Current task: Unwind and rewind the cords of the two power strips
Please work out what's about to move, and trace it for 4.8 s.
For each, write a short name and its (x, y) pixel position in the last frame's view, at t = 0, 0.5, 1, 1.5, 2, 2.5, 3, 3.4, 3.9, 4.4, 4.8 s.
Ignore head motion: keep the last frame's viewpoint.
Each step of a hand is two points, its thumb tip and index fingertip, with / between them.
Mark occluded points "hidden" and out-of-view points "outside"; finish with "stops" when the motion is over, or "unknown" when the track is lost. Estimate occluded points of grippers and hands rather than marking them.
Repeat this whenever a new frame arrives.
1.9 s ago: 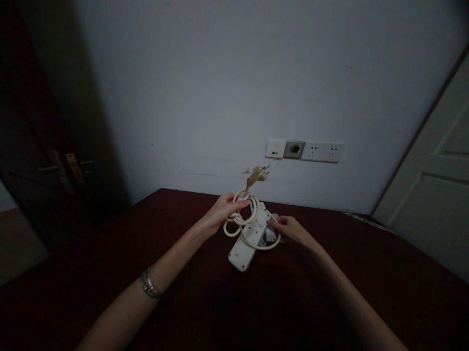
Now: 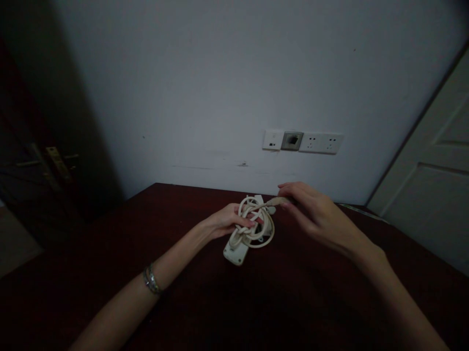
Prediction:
left hand: (257, 227)/(262, 220) (267, 243)/(263, 229) (262, 225)/(262, 207) (255, 210)/(255, 203) (254, 210)/(255, 202) (252, 209)/(254, 207) (249, 205)/(253, 202) (248, 205)/(253, 200) (245, 215)/(252, 209) (251, 222)/(255, 216) (250, 216)/(252, 210)
right hand: (285, 205)/(276, 201) (268, 222)/(259, 222) (265, 216)/(263, 187) (258, 219)/(253, 202) (262, 209)/(259, 187) (264, 212)/(258, 181) (263, 212)/(257, 191) (264, 210)/(259, 201) (262, 213)/(256, 210) (259, 213)/(264, 202) (257, 213)/(263, 198)

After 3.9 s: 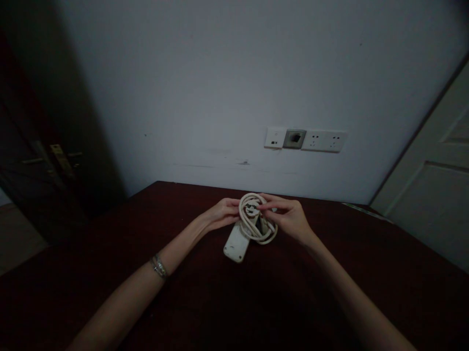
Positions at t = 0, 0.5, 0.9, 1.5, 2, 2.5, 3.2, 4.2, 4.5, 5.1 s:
left hand: (246, 213)/(253, 207) (252, 220)/(256, 214) (251, 214)/(253, 209) (227, 188)/(231, 182) (203, 168)/(200, 163) (169, 159)/(167, 160) (179, 167)/(177, 166) (231, 179)/(231, 178) (238, 183)/(238, 181) (253, 225)/(258, 216)
right hand: (263, 211)/(257, 208) (260, 211)/(265, 200) (258, 211)/(264, 197) (254, 209)/(262, 196) (249, 234)/(240, 230) (270, 239)/(267, 243) (288, 205)/(286, 214) (275, 202)/(270, 198) (246, 211)/(243, 214) (273, 188)/(272, 190)

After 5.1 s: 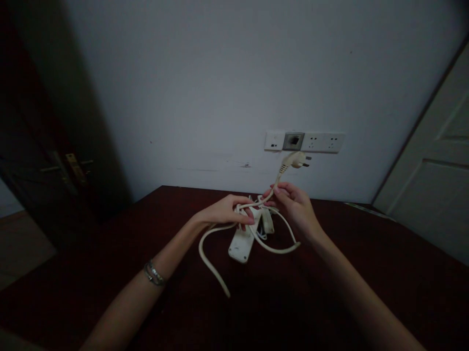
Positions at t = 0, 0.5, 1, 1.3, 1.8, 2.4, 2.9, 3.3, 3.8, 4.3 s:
left hand: (256, 222)/(260, 215) (248, 196)/(251, 192) (245, 192)/(247, 191) (249, 195)/(252, 191) (244, 213)/(249, 196) (252, 210)/(259, 198) (253, 210)/(264, 197) (261, 206)/(264, 192) (259, 207)/(265, 199) (258, 211)/(270, 203)
right hand: (273, 187)/(272, 189) (259, 199)/(254, 214) (270, 200)/(260, 183) (266, 204)/(258, 204) (278, 191)/(272, 197) (284, 202)/(273, 196) (289, 203)/(279, 199) (288, 191)/(277, 190) (288, 199)/(279, 195) (289, 204)/(280, 201)

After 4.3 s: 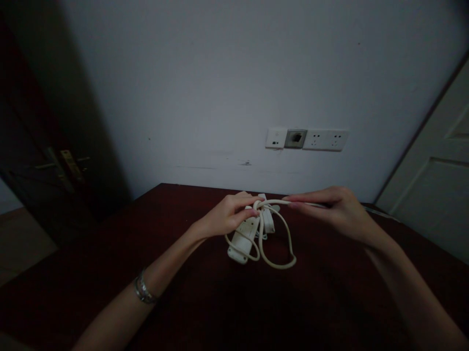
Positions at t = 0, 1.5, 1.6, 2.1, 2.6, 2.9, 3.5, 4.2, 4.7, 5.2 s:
left hand: (259, 212)/(272, 203) (257, 216)/(269, 207) (256, 213)/(268, 203) (258, 215)/(270, 212) (257, 215)/(270, 209) (259, 218)/(271, 209) (263, 215)/(273, 213) (252, 210)/(261, 204) (257, 221)/(269, 212) (263, 216)/(272, 209)
right hand: (292, 205)/(282, 201) (290, 210)/(280, 204) (290, 209)/(280, 203) (288, 212)/(279, 207) (289, 216)/(277, 209) (289, 214)/(276, 206) (269, 215)/(259, 210) (291, 212)/(285, 213) (285, 221)/(275, 231) (270, 216)/(262, 214)

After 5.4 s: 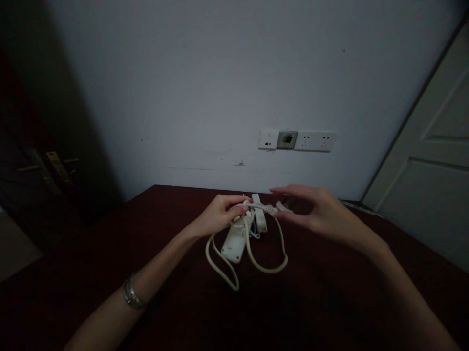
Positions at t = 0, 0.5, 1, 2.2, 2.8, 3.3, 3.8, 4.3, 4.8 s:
large white power strip with thick cream cord: (238, 234) (239, 233) (238, 233) (238, 233) (237, 235) (237, 234) (236, 234) (234, 241) (233, 251)
left hand: (250, 209)/(257, 205) (245, 204)/(250, 196) (250, 213)/(253, 199) (243, 209)/(249, 200) (240, 219)/(248, 223) (227, 227)/(231, 232) (230, 207)/(231, 205) (240, 196)/(235, 193) (244, 192)/(260, 193)
right hand: (277, 215)/(268, 195) (281, 207)/(276, 206) (277, 211)/(273, 215) (269, 210)/(257, 195) (260, 213)/(255, 197) (254, 217)/(249, 198) (264, 215)/(259, 208) (259, 205)/(250, 196) (273, 177)/(270, 191)

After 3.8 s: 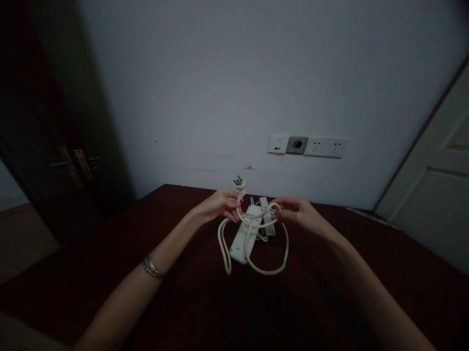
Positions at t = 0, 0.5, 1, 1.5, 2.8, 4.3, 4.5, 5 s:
large white power strip with thick cream cord: (246, 234) (246, 239) (247, 246) (249, 243) (248, 238) (244, 240) stops
left hand: (241, 208)/(242, 205) (253, 197)/(247, 193) (259, 192)/(273, 195) (276, 215)/(288, 202) (242, 271)/(229, 286) (300, 235)/(305, 232) (302, 239)/(304, 239) (301, 245)/(305, 250)
right hand: (274, 217)/(269, 210) (272, 206)/(262, 197) (288, 179)/(284, 192) (306, 162)/(318, 165) (392, 185)/(393, 187) (302, 189)/(307, 197) (303, 193)/(308, 197) (303, 189)/(305, 190)

